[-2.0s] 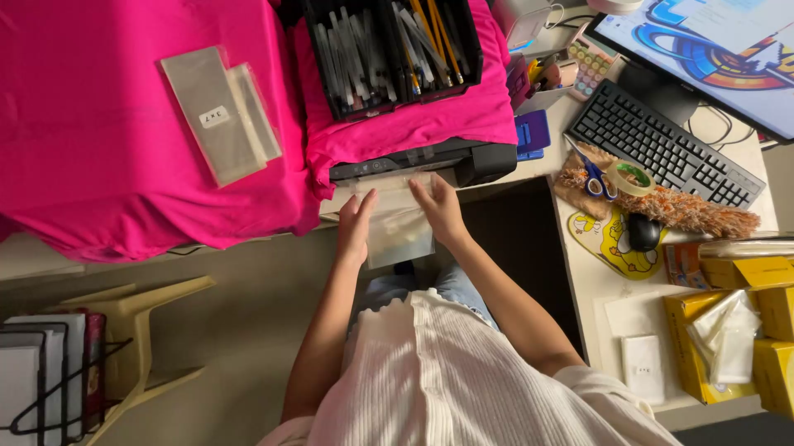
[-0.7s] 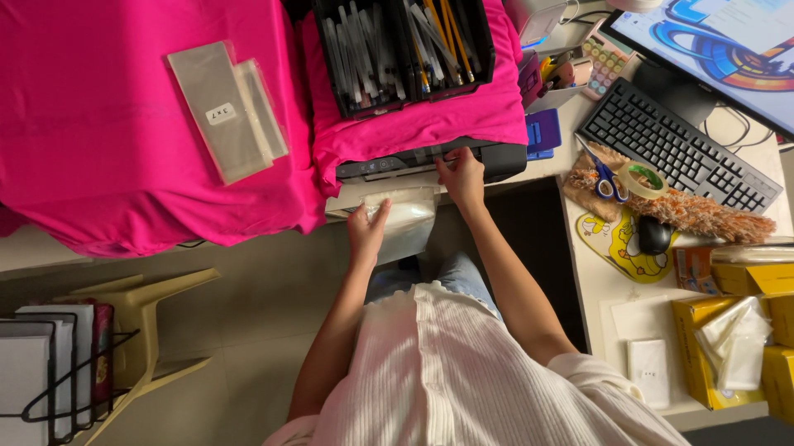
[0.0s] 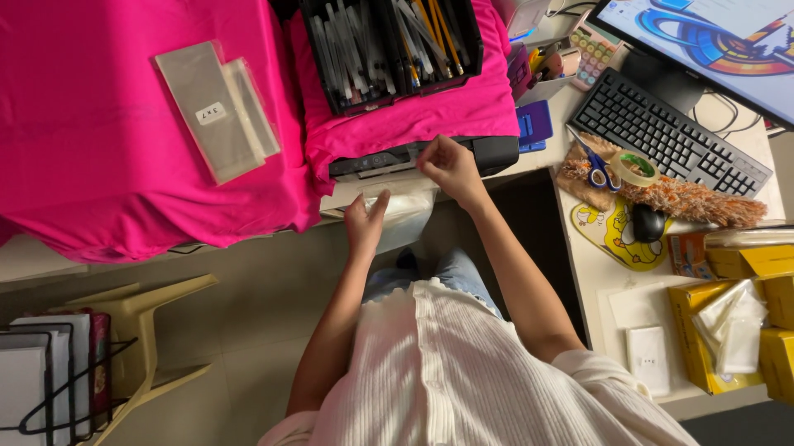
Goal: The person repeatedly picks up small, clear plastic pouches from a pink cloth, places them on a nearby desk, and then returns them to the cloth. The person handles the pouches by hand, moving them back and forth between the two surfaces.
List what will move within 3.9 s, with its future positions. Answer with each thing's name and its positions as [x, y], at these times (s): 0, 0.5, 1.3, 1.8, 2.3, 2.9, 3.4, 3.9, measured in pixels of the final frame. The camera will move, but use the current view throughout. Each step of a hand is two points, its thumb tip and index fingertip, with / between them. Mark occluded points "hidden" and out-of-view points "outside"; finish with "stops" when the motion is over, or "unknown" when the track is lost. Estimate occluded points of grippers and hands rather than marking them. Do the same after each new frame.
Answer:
large labeled pack of clear plastic pouches: [402, 216] [397, 211] [394, 206] [395, 204] [394, 201] [396, 194] [403, 200] [400, 206]
left hand: [386, 193]/[381, 191] [390, 191]/[382, 188] [385, 186]/[381, 183] [387, 183]/[383, 179] [386, 181]/[383, 176] [387, 178]/[382, 176] [394, 177]/[385, 188] [380, 174]/[379, 187]
right hand: [421, 163]/[425, 160] [405, 192]/[413, 183] [398, 183]/[410, 179] [397, 180]/[409, 175] [396, 177]/[410, 171] [400, 173]/[413, 145] [411, 187]/[408, 178] [421, 187]/[403, 164]

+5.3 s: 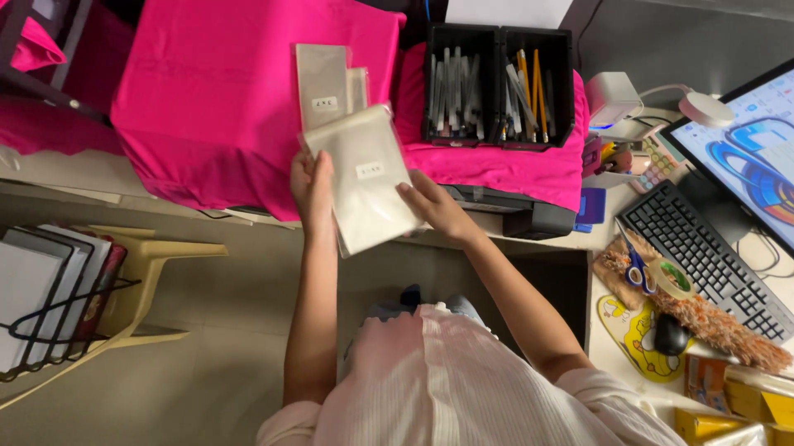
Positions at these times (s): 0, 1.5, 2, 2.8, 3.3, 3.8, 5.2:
large labeled pack of clear plastic pouches: [365, 178] [353, 106] hidden hidden hidden hidden hidden
left hand: [324, 154]/[317, 146] [498, 223]/[514, 207] [623, 381]/[636, 372] [598, 435]/[586, 426] outside outside outside
right hand: [404, 185]/[400, 175] [501, 226]/[518, 193] [617, 384]/[646, 372] outside outside outside outside

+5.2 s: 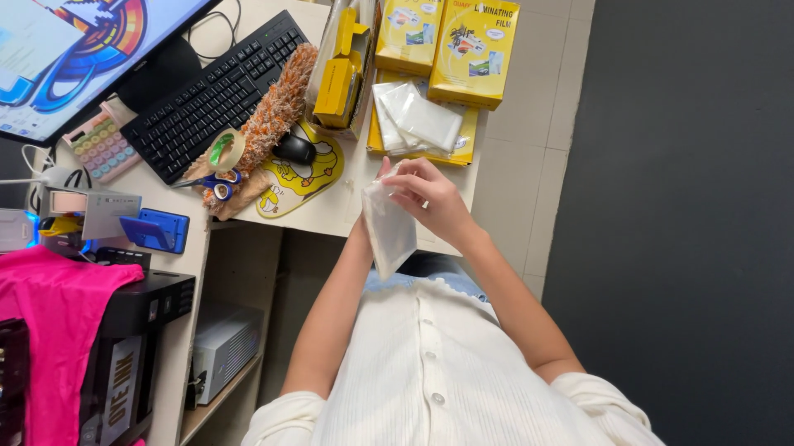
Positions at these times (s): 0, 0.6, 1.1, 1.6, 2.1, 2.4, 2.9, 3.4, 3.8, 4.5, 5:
medium labeled pack of clear plastic pouches: [390, 228] [400, 218] [411, 203] [419, 201] [420, 202] [422, 204] [414, 208] [414, 210] [412, 201] stops
left hand: [383, 157]/[413, 176] [397, 155]/[429, 158] [383, 166]/[413, 160] [409, 186]/[417, 166] [409, 191]/[422, 167] [412, 195]/[425, 170] [407, 177]/[422, 184] [406, 177]/[422, 190] [407, 177]/[409, 176] [410, 174]/[401, 165] [411, 176]/[399, 170]
right hand: [393, 199]/[385, 184] [395, 190]/[397, 181] [405, 176]/[407, 169] [411, 176]/[410, 166] [426, 147]/[427, 143] [432, 138]/[434, 134] [422, 154]/[425, 147] [423, 164]/[428, 160] [428, 160]/[430, 156] [415, 177]/[413, 166] [416, 170]/[420, 163]

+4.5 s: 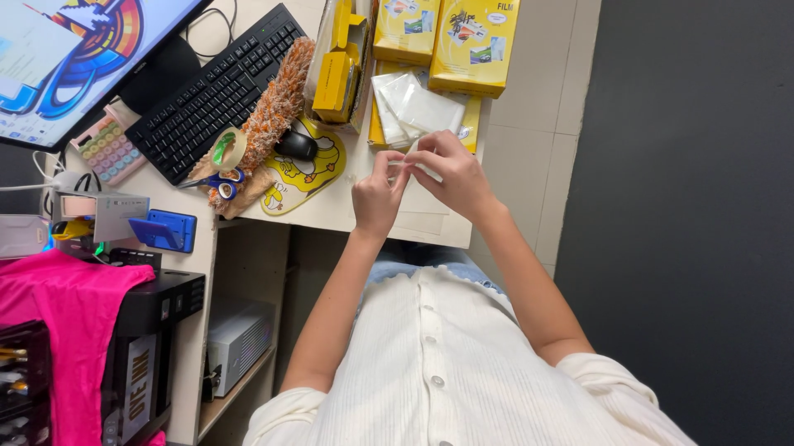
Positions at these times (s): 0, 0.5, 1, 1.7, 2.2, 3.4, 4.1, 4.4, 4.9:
medium labeled pack of clear plastic pouches: [404, 192] [404, 193] [427, 184] [411, 192] [440, 200] [432, 194] [431, 195] [420, 210] [352, 221]
left hand: [408, 166]/[399, 157] [410, 168]/[397, 163] [417, 175]/[407, 174] [383, 160]/[377, 137] [415, 162]/[414, 148] [415, 167]/[413, 141] [412, 160]/[422, 152] [415, 170]/[424, 165] [338, 177]/[348, 185]
right hand: [413, 169]/[409, 158] [413, 162]/[416, 155] [460, 122]/[453, 126] [453, 161]/[450, 160] [464, 168]/[477, 129] [453, 168]/[450, 165] [465, 171]/[458, 176] [431, 191]/[433, 186] [367, 208]/[361, 187]

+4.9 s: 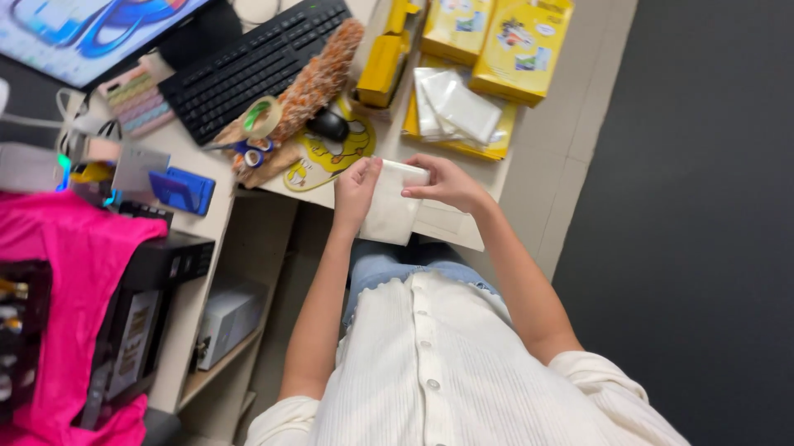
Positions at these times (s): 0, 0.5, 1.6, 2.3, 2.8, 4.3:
medium labeled pack of clear plastic pouches: [393, 202] [242, 254] outside outside outside hidden
left hand: [378, 160]/[385, 170] [185, 239]/[207, 223] outside outside [6, 443]/outside [442, 150]/[443, 145]
right hand: [404, 194]/[399, 173] [260, 221]/[258, 222] outside outside outside [464, 141]/[468, 112]

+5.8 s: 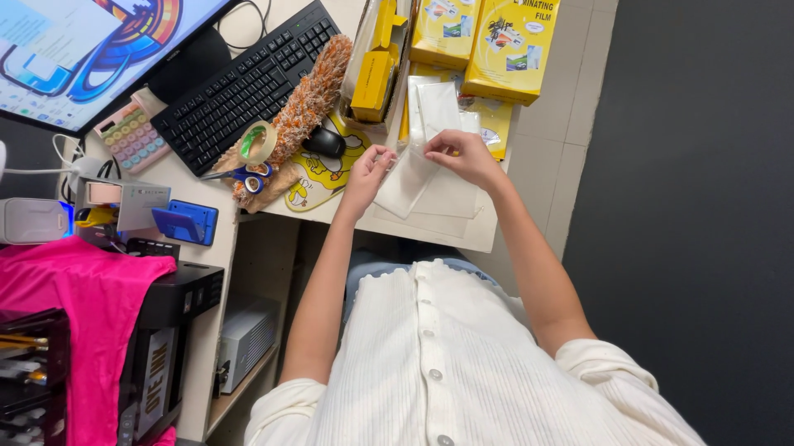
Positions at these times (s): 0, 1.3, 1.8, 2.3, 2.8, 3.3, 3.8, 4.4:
small pack of clear plastic pouches: [407, 180] [355, 166] [358, 159] [361, 170] [366, 174] [367, 193] [354, 194] [248, 232]
left hand: [389, 153]/[395, 157] [349, 163]/[342, 144] [377, 185]/[367, 147] [357, 164]/[368, 153] [346, 158]/[369, 160] [339, 155]/[347, 144] [345, 173]/[344, 167] [243, 199]/[265, 191]
right hand: [427, 154]/[428, 151] [390, 149]/[392, 156] [402, 136]/[402, 141] [396, 137]/[393, 136] [387, 137]/[382, 127] [389, 147]/[384, 141] [382, 161]/[376, 162] [316, 174]/[311, 183]

